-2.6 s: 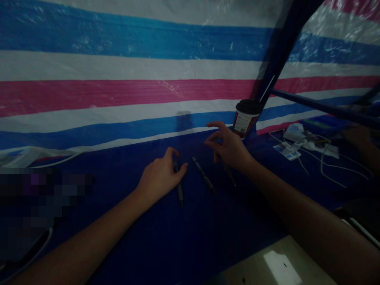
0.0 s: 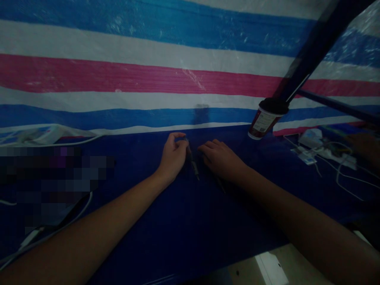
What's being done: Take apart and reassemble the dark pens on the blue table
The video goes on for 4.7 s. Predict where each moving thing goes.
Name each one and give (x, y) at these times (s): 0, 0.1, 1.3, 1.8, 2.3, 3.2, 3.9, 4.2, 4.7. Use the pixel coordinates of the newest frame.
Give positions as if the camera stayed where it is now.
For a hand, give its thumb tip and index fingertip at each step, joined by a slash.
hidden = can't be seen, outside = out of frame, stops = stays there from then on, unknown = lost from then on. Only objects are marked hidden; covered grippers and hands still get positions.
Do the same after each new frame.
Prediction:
dark pen: (192, 162) (192, 162) (205, 144) (209, 151) (209, 151) (208, 144) (207, 142) (215, 145) (215, 139)
dark pen: (219, 182) (219, 182) (215, 172) stops
left hand: (187, 142)/(185, 135) (187, 142)/(185, 135) (205, 147)/(200, 142) (205, 151)/(202, 155) (202, 149)/(201, 159) (197, 143)/(198, 154) (198, 144)/(199, 155) (207, 155)/(208, 160) (203, 153)/(206, 153)
right hand: (204, 155)/(199, 152) (203, 155)/(199, 154) (212, 136)/(212, 145) (213, 139)/(212, 136) (213, 140)/(216, 137) (219, 139)/(220, 125) (224, 137)/(225, 129) (231, 125)/(232, 117) (236, 119)/(241, 109)

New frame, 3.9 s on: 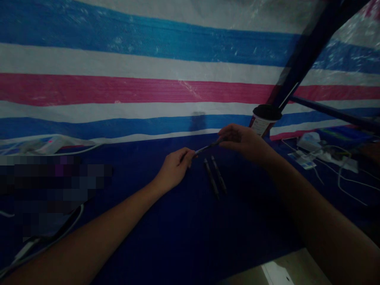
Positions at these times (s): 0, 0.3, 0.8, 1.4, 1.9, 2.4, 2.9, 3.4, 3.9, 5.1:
dark pen: (204, 149) (211, 152) (213, 145) (212, 143) (209, 148) (209, 151) (210, 153) (209, 151) (202, 155) (198, 174)
left hand: (196, 151)/(196, 161) (204, 162)/(206, 167) (201, 160)/(204, 159) (200, 157)/(204, 157) (198, 154)/(203, 155) (202, 158)/(207, 158) (205, 159)/(211, 160) (206, 159)/(210, 156) (199, 145)/(201, 148) (202, 150)/(200, 148)
right hand: (221, 143)/(221, 136) (226, 132)/(227, 124) (231, 127)/(236, 116) (225, 134)/(228, 125) (220, 143)/(216, 132) (223, 145)/(223, 137) (224, 154)/(225, 149) (221, 145)/(232, 164) (214, 171)/(220, 191) (245, 201)/(240, 209)

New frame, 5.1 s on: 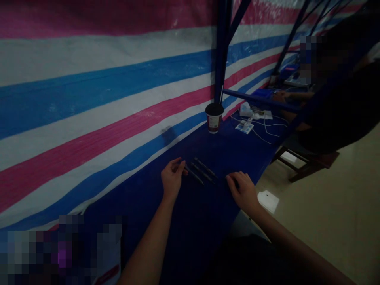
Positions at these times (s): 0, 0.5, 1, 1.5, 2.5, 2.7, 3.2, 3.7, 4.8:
dark pen: (201, 171) (201, 171) (201, 171) (201, 171) (213, 172) (211, 175) (201, 160) (184, 160) (186, 160)
left hand: (185, 161)/(181, 158) (185, 161)/(182, 162) (189, 163)/(185, 163) (188, 169)/(187, 170) (212, 174)/(206, 179) (216, 178)/(211, 188) (199, 169)/(197, 170) (181, 164)/(181, 164) (181, 166)/(182, 165)
right hand: (226, 176)/(226, 181) (225, 176)/(227, 184) (216, 184)/(218, 180) (209, 183)/(212, 181) (214, 157)/(227, 171) (214, 164)/(228, 173) (210, 157)/(213, 166) (189, 151)/(189, 148) (192, 154)/(189, 144)

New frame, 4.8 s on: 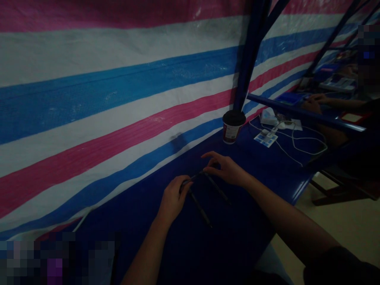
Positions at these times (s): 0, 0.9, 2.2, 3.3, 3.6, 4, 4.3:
left hand: (190, 181)/(191, 180) (191, 181)/(190, 180) (194, 183)/(194, 181) (194, 183)/(196, 181) (196, 185)/(197, 181) stops
right hand: (203, 171)/(201, 158) (212, 157)/(212, 148) (203, 174)/(203, 174) (200, 177)/(207, 180) (202, 181)/(203, 177) (204, 184)/(205, 180) (204, 185)/(209, 183)

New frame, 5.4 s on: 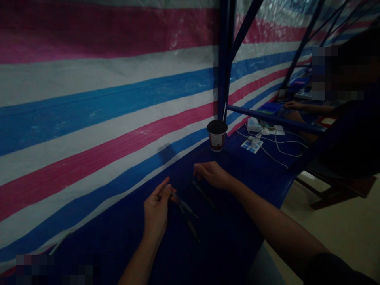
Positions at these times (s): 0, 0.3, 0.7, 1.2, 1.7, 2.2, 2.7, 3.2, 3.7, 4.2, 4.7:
dark pen: (183, 204) (183, 207) (192, 209) (192, 211) (195, 221) stops
dark pen: (204, 195) (204, 195) (206, 200) (201, 194) (191, 194) (192, 199) (191, 199) (188, 201) (187, 203) (188, 200) (188, 196)
left hand: (171, 183)/(167, 177) (175, 184)/(168, 184) (184, 187)/(173, 185) (185, 187)/(178, 187) (185, 190)/(185, 190) (186, 193)/(185, 191) (188, 193)/(186, 196) (185, 191)/(184, 196) (185, 191)/(187, 200) (185, 190)/(186, 197) (185, 190)/(184, 191)
right hand: (192, 164)/(195, 177) (193, 167)/(197, 176) (193, 189)/(203, 183) (199, 189)/(205, 190) (191, 184)/(193, 187) (191, 181)/(196, 187) (192, 183)/(186, 176) (187, 176)/(184, 171) (187, 182)/(183, 172) (190, 183)/(189, 173) (192, 178)/(190, 169)

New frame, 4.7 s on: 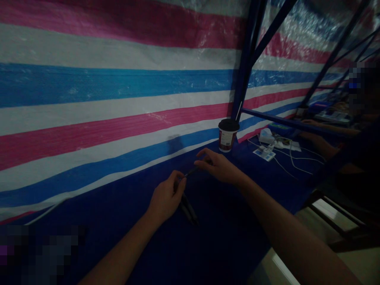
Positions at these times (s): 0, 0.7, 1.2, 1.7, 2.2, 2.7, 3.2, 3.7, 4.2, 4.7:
dark pen: (189, 173) (189, 170) (192, 166) (192, 168) (190, 175) (191, 175) (191, 177) (196, 179) (200, 189) (202, 179)
left hand: (186, 178)/(184, 181) (186, 178)/(185, 179) (186, 177)/(185, 178) (187, 178)/(187, 178) (187, 180)/(186, 178) (187, 179)/(185, 177) (187, 179)/(188, 179) (192, 184)/(193, 181) (189, 182)/(192, 176) (191, 194)/(195, 192)
right hand: (195, 167)/(195, 159) (197, 164)/(199, 159) (204, 152)/(205, 149) (201, 161)/(200, 156) (196, 171)/(200, 172) (196, 172)/(200, 172) (195, 171)/(208, 181) (197, 182)/(210, 189) (195, 192)/(184, 166) (198, 180)/(188, 154)

